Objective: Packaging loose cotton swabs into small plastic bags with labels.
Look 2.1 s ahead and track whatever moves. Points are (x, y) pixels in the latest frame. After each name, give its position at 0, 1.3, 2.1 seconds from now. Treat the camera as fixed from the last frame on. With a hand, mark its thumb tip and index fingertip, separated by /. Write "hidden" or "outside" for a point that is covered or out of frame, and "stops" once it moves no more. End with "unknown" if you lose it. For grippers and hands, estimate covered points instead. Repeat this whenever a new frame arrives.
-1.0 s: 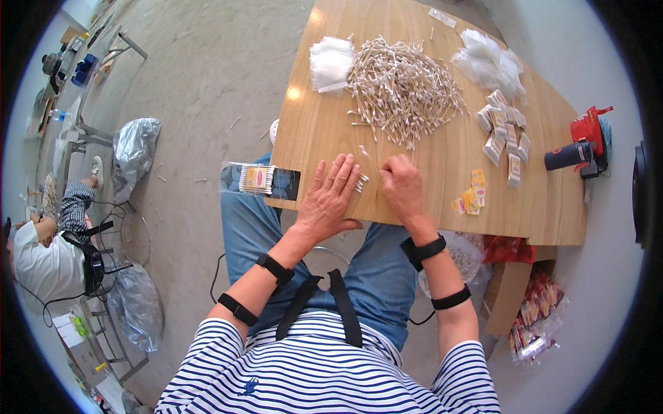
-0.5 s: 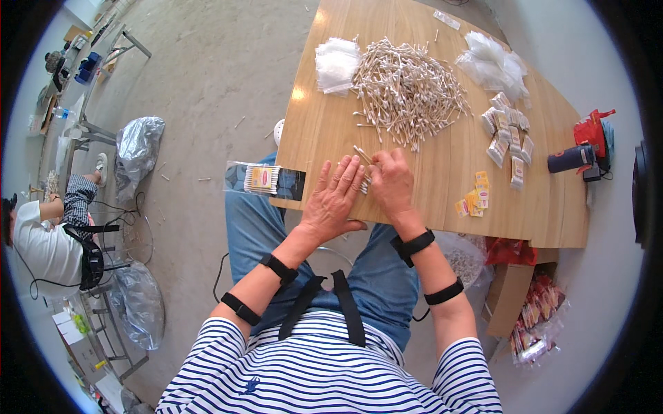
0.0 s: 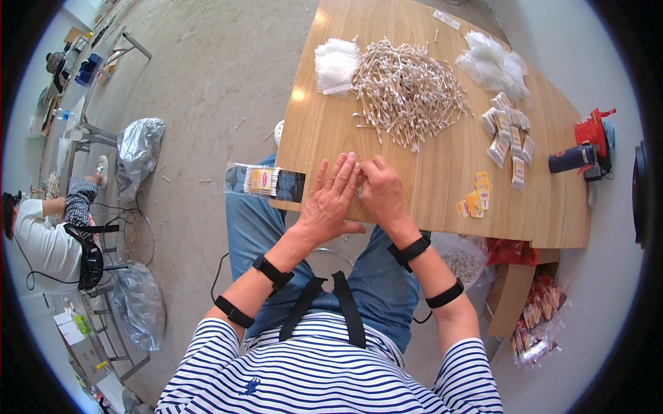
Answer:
cotton swab with wooden stick: hidden (362, 152) (367, 169)
right hand: (362, 174)/(362, 171) (375, 153)/(376, 152) (382, 134)/(385, 134)

